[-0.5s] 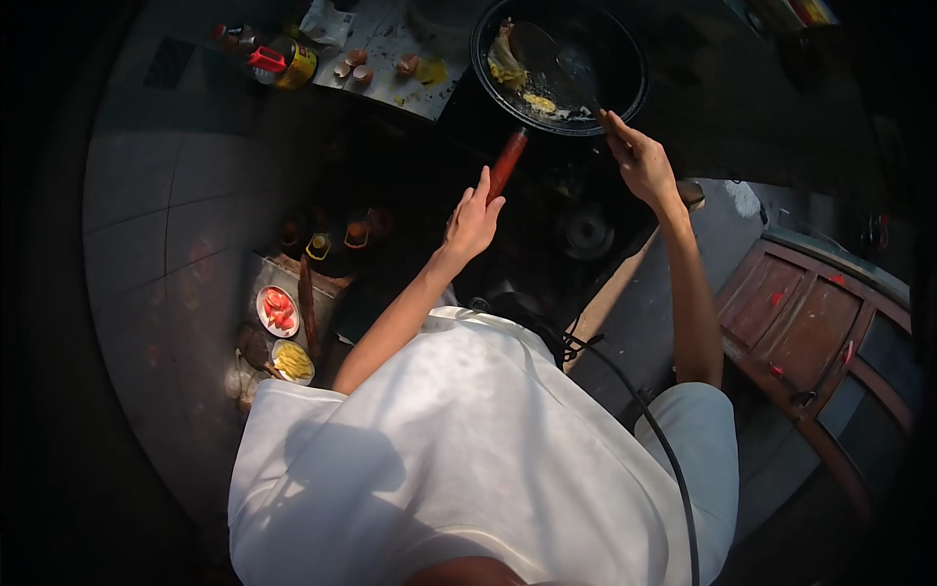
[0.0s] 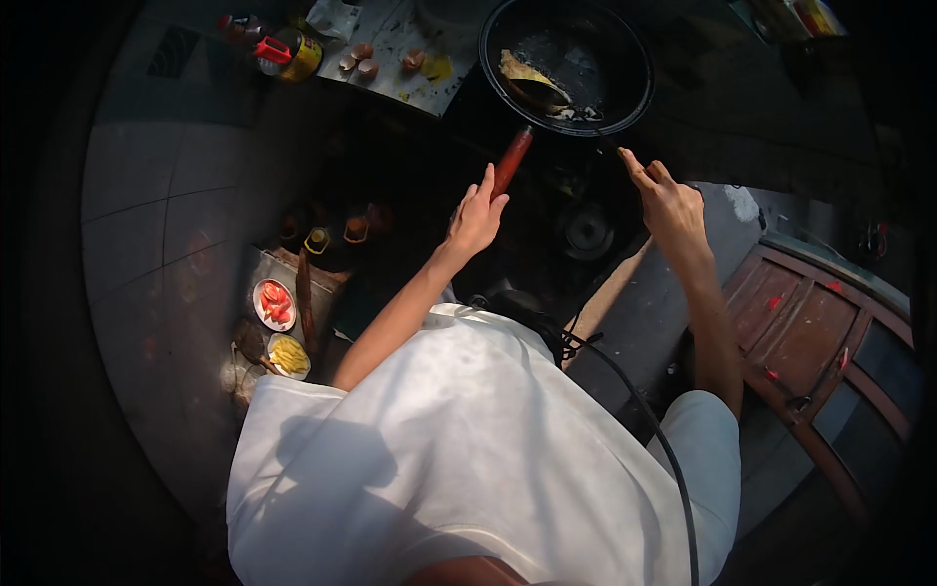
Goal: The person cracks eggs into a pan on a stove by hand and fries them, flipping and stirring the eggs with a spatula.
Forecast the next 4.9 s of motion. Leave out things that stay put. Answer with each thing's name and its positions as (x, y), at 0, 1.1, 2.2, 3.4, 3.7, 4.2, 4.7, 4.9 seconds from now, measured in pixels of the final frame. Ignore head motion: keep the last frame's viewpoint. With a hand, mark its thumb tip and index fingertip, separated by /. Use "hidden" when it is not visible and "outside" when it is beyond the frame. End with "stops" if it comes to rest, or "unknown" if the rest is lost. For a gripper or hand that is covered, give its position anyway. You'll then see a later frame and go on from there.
metal spatula with wooden handle: (583, 123) (578, 124) (622, 105) (593, 90) (574, 73) (590, 103) (586, 115) (566, 123)
yellow fried eggs: (529, 75) (514, 75) (540, 70) (533, 49) (517, 52) (566, 102) stops
right hand: (650, 186)/(628, 150) (634, 159)/(619, 150) (646, 155)/(652, 133) (610, 132)/(614, 113) (593, 119)/(596, 93) (624, 156)/(608, 127) (605, 157)/(600, 153) (571, 171)/(569, 173)

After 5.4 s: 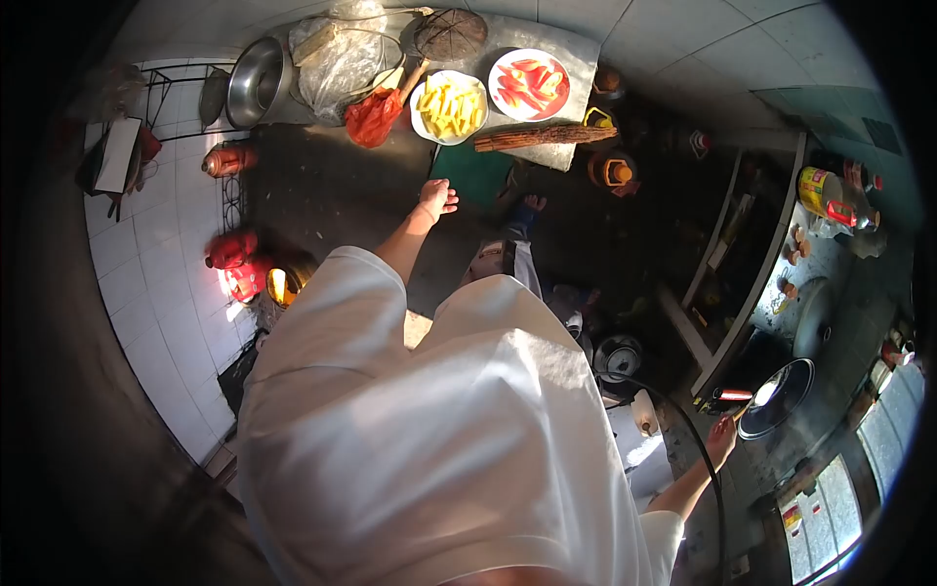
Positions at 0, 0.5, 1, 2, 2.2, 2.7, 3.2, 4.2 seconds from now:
left hand: (447, 180)/(446, 181) (471, 187)/(470, 191) (572, 194)/(568, 196) (642, 295)/(636, 287) (635, 294)/(629, 285) (628, 293)/(623, 285) (615, 293)/(611, 285) (611, 295)/(606, 286)
right hand: (732, 418)/(730, 416) (716, 429)/(719, 426) (702, 459)/(705, 452) (704, 420)/(696, 415) (710, 418)/(699, 413) (717, 410)/(704, 409) stops

